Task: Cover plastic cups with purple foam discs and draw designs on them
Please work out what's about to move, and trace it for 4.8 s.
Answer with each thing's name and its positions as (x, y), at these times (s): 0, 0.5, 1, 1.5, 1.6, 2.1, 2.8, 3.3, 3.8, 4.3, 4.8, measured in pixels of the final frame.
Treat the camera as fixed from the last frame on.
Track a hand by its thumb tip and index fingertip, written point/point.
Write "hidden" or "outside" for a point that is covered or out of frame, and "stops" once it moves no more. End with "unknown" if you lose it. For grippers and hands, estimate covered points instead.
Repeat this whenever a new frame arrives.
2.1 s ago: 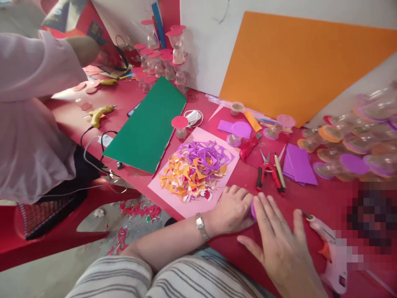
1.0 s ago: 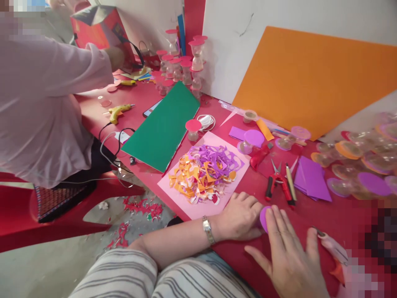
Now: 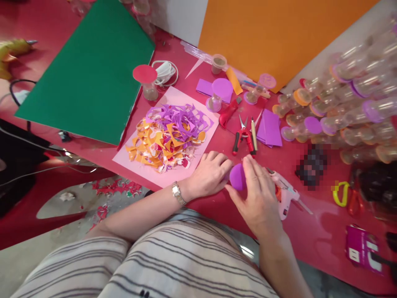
clear plastic cup hourglass with purple foam discs: (238, 177) (244, 167) (235, 171) (228, 167) (227, 167) (229, 169) (230, 165) (228, 162) (223, 148) stops
red and black handled snips: (244, 135) (244, 135) (244, 135) (244, 135) (244, 135) (244, 135) (244, 135) (244, 135) (244, 135) (244, 135) (258, 140)
left hand: (227, 177)/(228, 169) (240, 179)/(236, 148) (229, 176)/(237, 145) (222, 174)/(231, 150) (223, 174)/(231, 154) (224, 176)/(233, 155) (225, 174)/(233, 155) (220, 168)/(228, 146) (211, 158)/(215, 127) (210, 157)/(214, 129) (212, 153)/(210, 131)
right hand: (227, 184)/(242, 157) (242, 180)/(256, 165) (242, 185)/(256, 162) (211, 186)/(230, 154) (212, 185)/(231, 154) (214, 190)/(230, 158) (213, 188)/(230, 159) (232, 183)/(246, 159) (231, 145)/(253, 134) (231, 147)/(249, 134) (252, 157)/(264, 140)

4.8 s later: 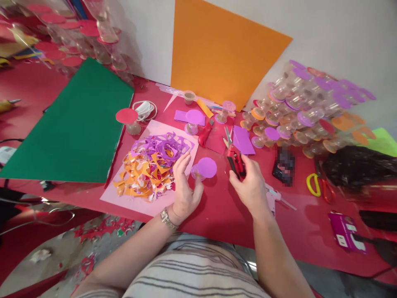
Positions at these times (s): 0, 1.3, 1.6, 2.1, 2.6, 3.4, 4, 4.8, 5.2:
red and black handled snips: (233, 156) (236, 184) (237, 185) (234, 182) (229, 184) (229, 186) (216, 185) (222, 188) (221, 187)
craft tool with pale wooden handle: hidden (214, 155) (214, 155) (214, 155) (214, 155) (214, 155) (214, 154) (214, 138) (214, 138)
left hand: (196, 175)/(190, 157) (239, 210)/(238, 178) (242, 210)/(236, 178) (231, 198)/(226, 182) (225, 196)/(222, 187) (226, 199)/(221, 188) (216, 200)/(214, 185) (217, 199)/(215, 187) (216, 197)/(212, 183)
right hand: (233, 171)/(239, 154) (227, 214)/(250, 185) (229, 210)/(247, 184) (234, 214)/(235, 188) (254, 202)/(250, 205) (255, 188)/(252, 190) (217, 162)/(216, 161) (251, 169)/(249, 168) (374, 220)/(364, 216)

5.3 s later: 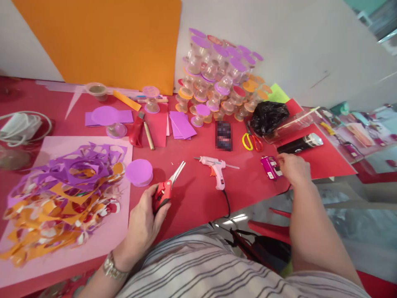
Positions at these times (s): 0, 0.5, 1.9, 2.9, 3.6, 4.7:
red and black handled snips: (166, 190) (173, 191) (169, 191) (165, 192) (162, 193) (158, 196)
left hand: (165, 202)/(158, 187) (172, 205)/(164, 189) (167, 203)/(162, 192) (166, 203)/(160, 191) (166, 205)/(162, 195) (153, 205)/(166, 209)
right hand: (280, 159)/(277, 159) (273, 157)/(273, 160) (187, 164)/(191, 163) (175, 169)/(180, 172) (167, 171)/(169, 175) (163, 169)/(163, 172)

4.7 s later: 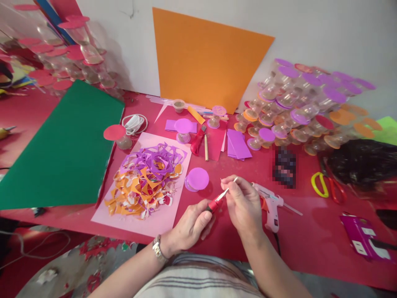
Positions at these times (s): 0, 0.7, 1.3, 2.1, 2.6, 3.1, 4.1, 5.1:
red and black handled snips: (214, 204) (214, 199) (222, 195) (219, 187) (225, 191) (227, 194) (221, 190) (241, 173)
left hand: (211, 211)/(215, 220) (203, 198)/(226, 212) (209, 203)/(224, 221) (212, 212)/(222, 220) (219, 219)/(222, 225) (219, 223)/(225, 225) (220, 220)/(220, 225) (219, 218)/(213, 207)
right hand: (227, 182)/(223, 184) (234, 178)/(223, 175) (224, 195)/(218, 195) (215, 197)/(214, 202) (220, 198)/(217, 200) unknown

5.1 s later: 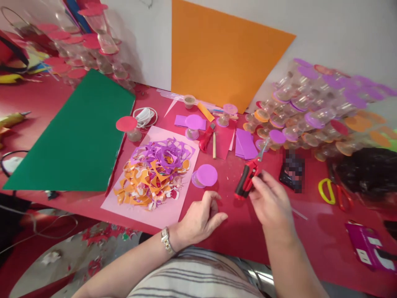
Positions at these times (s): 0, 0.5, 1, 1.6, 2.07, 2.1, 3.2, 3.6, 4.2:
clear plastic cup hourglass with purple foam discs: (204, 177) (204, 177) (199, 178) (223, 176) (222, 202) (222, 203) (213, 187) (219, 177) (219, 179)
red and black handled snips: (251, 172) (228, 143) (228, 147) stops
left hand: (226, 214)/(220, 204) (224, 219)/(223, 214) (230, 232)/(228, 228) (226, 221)/(220, 214) (226, 224)/(214, 182) (226, 224)/(215, 183) (214, 176)/(213, 173) (220, 167)/(218, 164) (219, 170)/(216, 167)
right hand: (249, 176)/(248, 171) (227, 145)/(228, 140) (193, 184)/(192, 160) (226, 171)/(222, 159) (229, 207)/(227, 189) (229, 207)/(227, 190) (224, 184)/(219, 185) (229, 174)/(224, 179) (228, 178)/(222, 179)

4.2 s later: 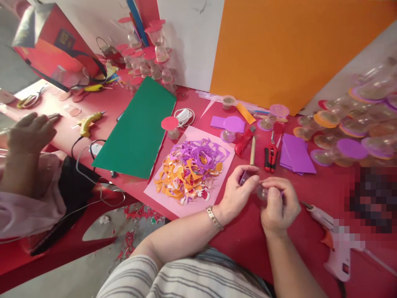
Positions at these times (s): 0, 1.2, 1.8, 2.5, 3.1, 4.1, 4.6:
clear plastic cup hourglass with purple foam discs: (258, 188) (262, 196) (261, 198) (256, 192) (264, 198) (255, 191) (259, 196)
left hand: (260, 177)/(256, 173) (264, 180)/(260, 178) (267, 181)/(260, 178) (266, 181)/(260, 175) (277, 191)/(266, 188) (248, 170)/(244, 168) (245, 168)/(242, 168)
right hand: (271, 189)/(263, 189) (276, 197)/(265, 190) (281, 199)/(267, 194) (281, 193)/(267, 190) (285, 200)/(274, 201) (247, 187)/(249, 189) (251, 187)/(252, 192)

